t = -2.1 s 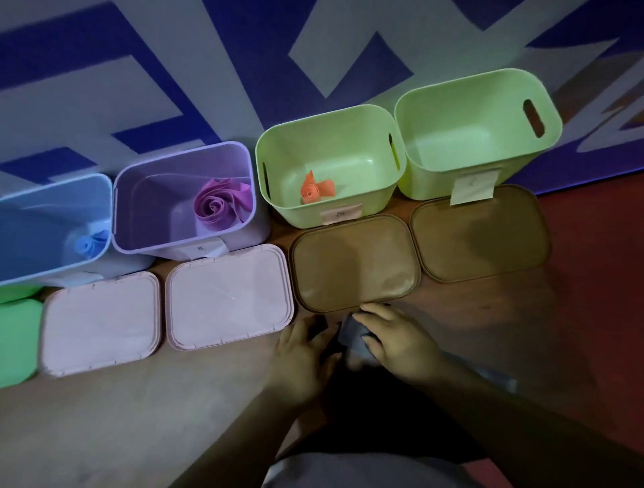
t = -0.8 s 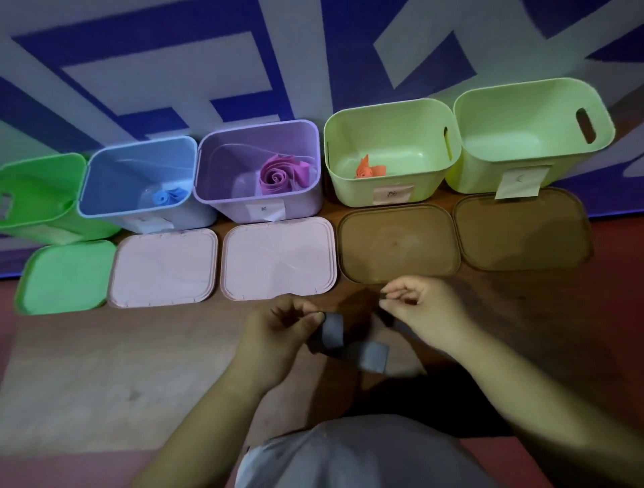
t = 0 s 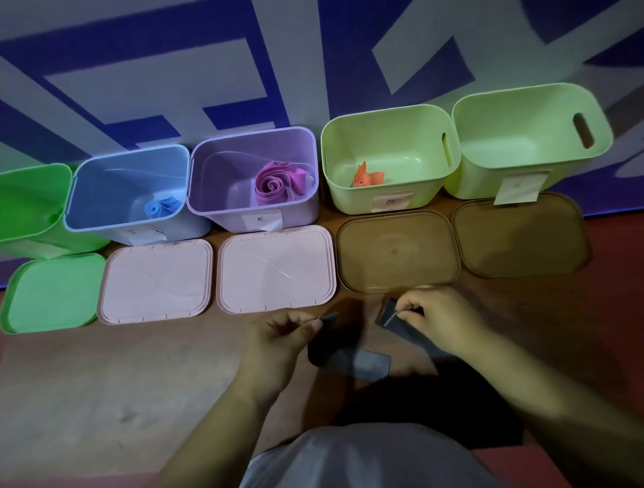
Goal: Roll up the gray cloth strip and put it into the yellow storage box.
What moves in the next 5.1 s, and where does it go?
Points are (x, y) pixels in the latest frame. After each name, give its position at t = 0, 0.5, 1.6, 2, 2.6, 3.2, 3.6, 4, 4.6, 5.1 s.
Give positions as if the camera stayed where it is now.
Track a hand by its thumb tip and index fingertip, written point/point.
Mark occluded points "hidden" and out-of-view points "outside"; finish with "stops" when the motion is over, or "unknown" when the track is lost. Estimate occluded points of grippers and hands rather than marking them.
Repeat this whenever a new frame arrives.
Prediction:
gray cloth strip: (337, 357) (293, 352) outside (17, 419) (239, 334) (298, 330) (293, 339) (244, 357) (49, 396) outside
gray cloth strip: (408, 327) (362, 392) outside (17, 427) hidden hidden hidden hidden hidden hidden
gray cloth strip: hidden hidden hidden hidden hidden (393, 325) (403, 337) (394, 383) outside outside
left hand: (315, 325)/(319, 327) (273, 334)/(274, 327) outside (0, 382)/(45, 344) (230, 319)/(237, 324) (291, 318)/(299, 316) (287, 327)/(297, 324) (229, 341)/(239, 332) (14, 413)/(56, 363) outside
right hand: (402, 316)/(401, 314) (359, 376)/(357, 375) outside (49, 360)/outside (348, 301)/(345, 293) (392, 316)/(389, 306) (398, 327)/(396, 320) (377, 352)/(377, 357) outside outside

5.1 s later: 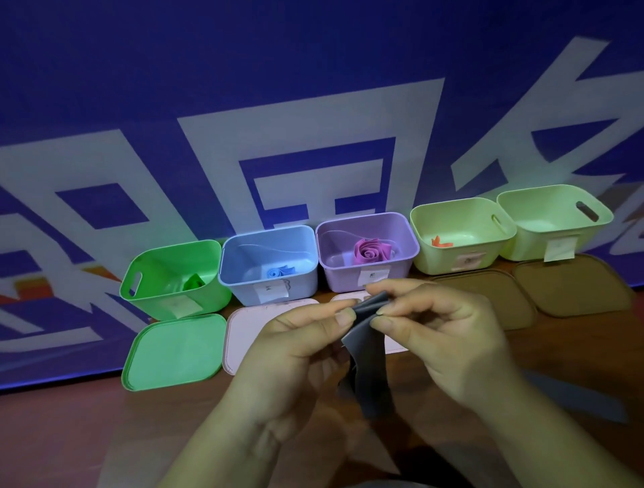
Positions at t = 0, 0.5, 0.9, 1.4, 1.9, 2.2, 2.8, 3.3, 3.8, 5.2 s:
gray cloth strip: (364, 347) (373, 343) (403, 331) (422, 338) (420, 333) (414, 333) (395, 305) (376, 374) (356, 359) (458, 319)
gray cloth strip: (367, 354) (377, 345) (403, 334) hidden hidden hidden hidden hidden hidden hidden
gray cloth strip: (574, 395) (574, 395) (574, 395) (574, 395) (485, 340) (503, 327) (558, 295) hidden hidden hidden
left hand: (346, 318)/(360, 305) (354, 315)/(372, 299) (391, 309)/(398, 295) (407, 329)/(415, 320) (404, 329)/(414, 323) (398, 318)/(405, 307) (385, 285)/(387, 269) (359, 303)/(365, 281) (331, 290)/(348, 265) (439, 251)/(457, 217)
right hand: (376, 325)/(383, 313) (377, 309)/(392, 297) (414, 311)/(423, 294) (477, 342)/(468, 335) (470, 357)/(468, 352) (468, 345)/(467, 340) (433, 315)/(438, 308) (382, 311)/(393, 304) (375, 292)/(379, 270) (474, 229)/(466, 207)

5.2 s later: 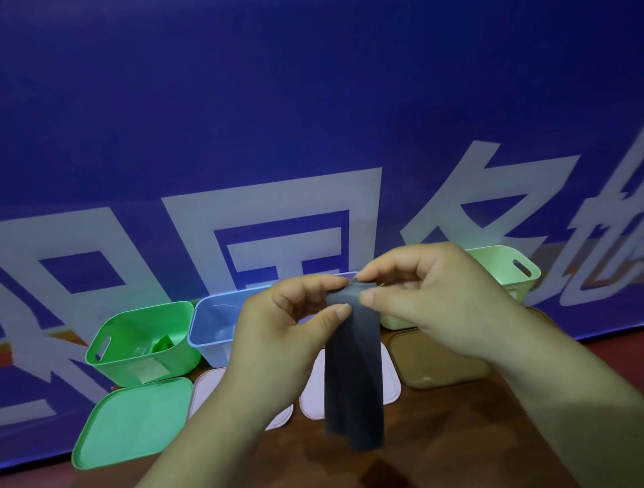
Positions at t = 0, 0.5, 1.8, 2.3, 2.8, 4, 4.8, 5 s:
gray cloth strip: (353, 362) (426, 322) (439, 294) (421, 295) (417, 290) (412, 288) (415, 283) (410, 293)
left hand: (345, 310)/(348, 285) (410, 266)/(415, 236) (418, 228)/(418, 212) (411, 221)/(415, 209) (422, 244)/(415, 213) (407, 233)/(404, 204) (414, 244)/(411, 208) (412, 244)/(409, 211)
right hand: (362, 293)/(355, 278) (434, 271)/(424, 240) (441, 228)/(435, 208) (432, 235)/(428, 209) (438, 227)/(432, 204) (426, 243)/(425, 212) (438, 230)/(420, 211) (431, 234)/(417, 220)

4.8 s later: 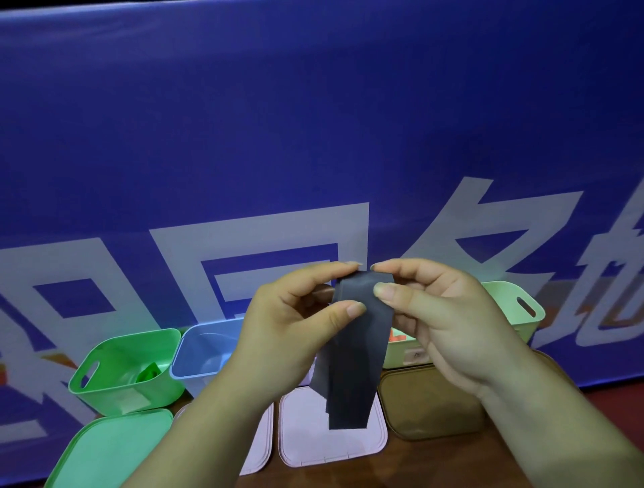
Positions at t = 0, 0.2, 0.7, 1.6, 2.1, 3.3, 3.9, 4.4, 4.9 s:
gray cloth strip: (356, 349) (349, 361) (347, 354) (356, 358) (354, 357) (352, 360) (347, 369) (353, 355) (357, 352)
left hand: (354, 308)/(356, 267) (350, 309)/(353, 270) (342, 300)/(346, 264) (350, 322)/(351, 282) (339, 309)/(343, 275) (347, 320)/(347, 274) (342, 319)/(344, 277) (350, 331)/(344, 272) (348, 330)/(346, 279)
right hand: (383, 292)/(372, 267) (377, 295)/(369, 276) (365, 318)/(365, 280) (381, 302)/(367, 280) (362, 323)/(367, 277) (383, 300)/(368, 268) (369, 335)/(366, 281) (369, 311)/(371, 274) (386, 312)/(372, 272)

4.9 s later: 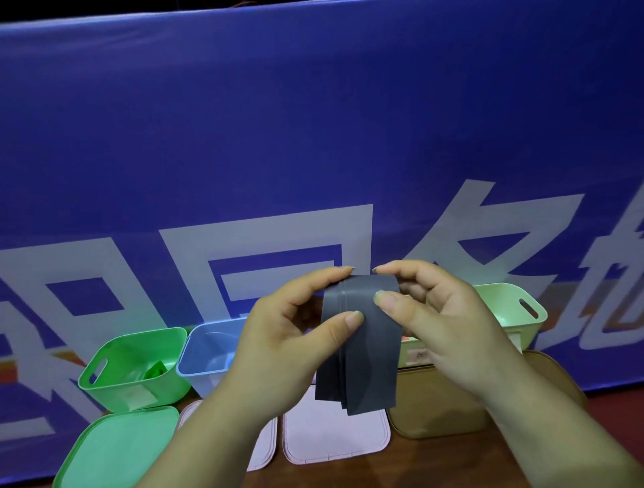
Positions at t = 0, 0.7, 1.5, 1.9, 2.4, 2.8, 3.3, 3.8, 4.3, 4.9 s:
gray cloth strip: (362, 342) (357, 341) (362, 339) (358, 334) (361, 338) (363, 332) (357, 339) (354, 342) (346, 344) (318, 348)
left hand: (354, 322)/(352, 273) (345, 305)/(346, 273) (354, 323)/(355, 275) (349, 308)/(349, 273) (362, 311)/(350, 267) (363, 340)/(358, 287) (355, 321)/(350, 289) (346, 309)/(351, 279) (347, 356)/(343, 309) (315, 343)/(319, 307)
right hand: (390, 305)/(376, 268) (376, 326)/(374, 276) (392, 305)/(377, 280) (376, 325)/(374, 274) (375, 324)/(376, 284) (385, 311)/(379, 284) (380, 326)/(373, 286) (373, 316)/(370, 294) (363, 304)/(348, 307) (331, 347)/(326, 319)

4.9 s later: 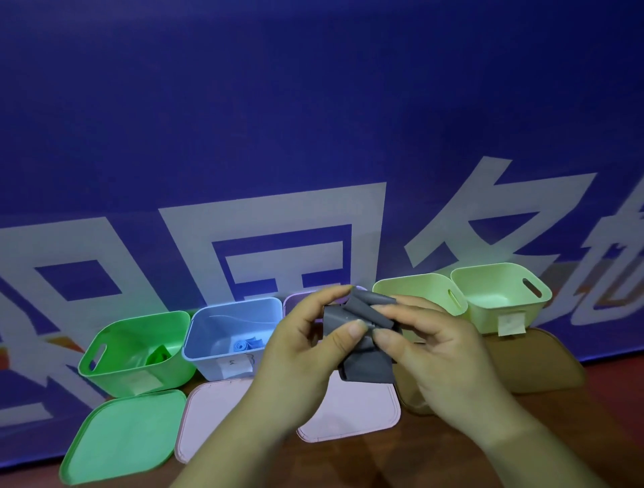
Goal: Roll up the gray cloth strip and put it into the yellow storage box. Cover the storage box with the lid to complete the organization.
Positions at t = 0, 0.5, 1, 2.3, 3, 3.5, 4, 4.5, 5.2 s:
gray cloth strip: (362, 335) (346, 364) (453, 319) (507, 288) (543, 264) hidden hidden hidden hidden
brown plastic lid: (533, 360) (533, 360) (533, 360) (538, 352) (549, 309) (531, 299) (513, 266) (500, 285) (499, 289)
left hand: (360, 330)/(360, 291) (349, 390)/(349, 333) (454, 327)/(452, 302) (512, 290)/(506, 281) (542, 292)/(536, 285) (502, 281)/(501, 259) (500, 256)/(482, 244) (502, 289)/(473, 267) (500, 290)/(473, 271)
right hand: (375, 334)/(371, 304) (366, 364)/(367, 336) (483, 334)/(485, 310) (581, 329)/(587, 322) (589, 302)/(573, 295) (567, 309)/(572, 288) (542, 267)/(549, 253) (528, 290)/(535, 275) (528, 292)/(540, 279)

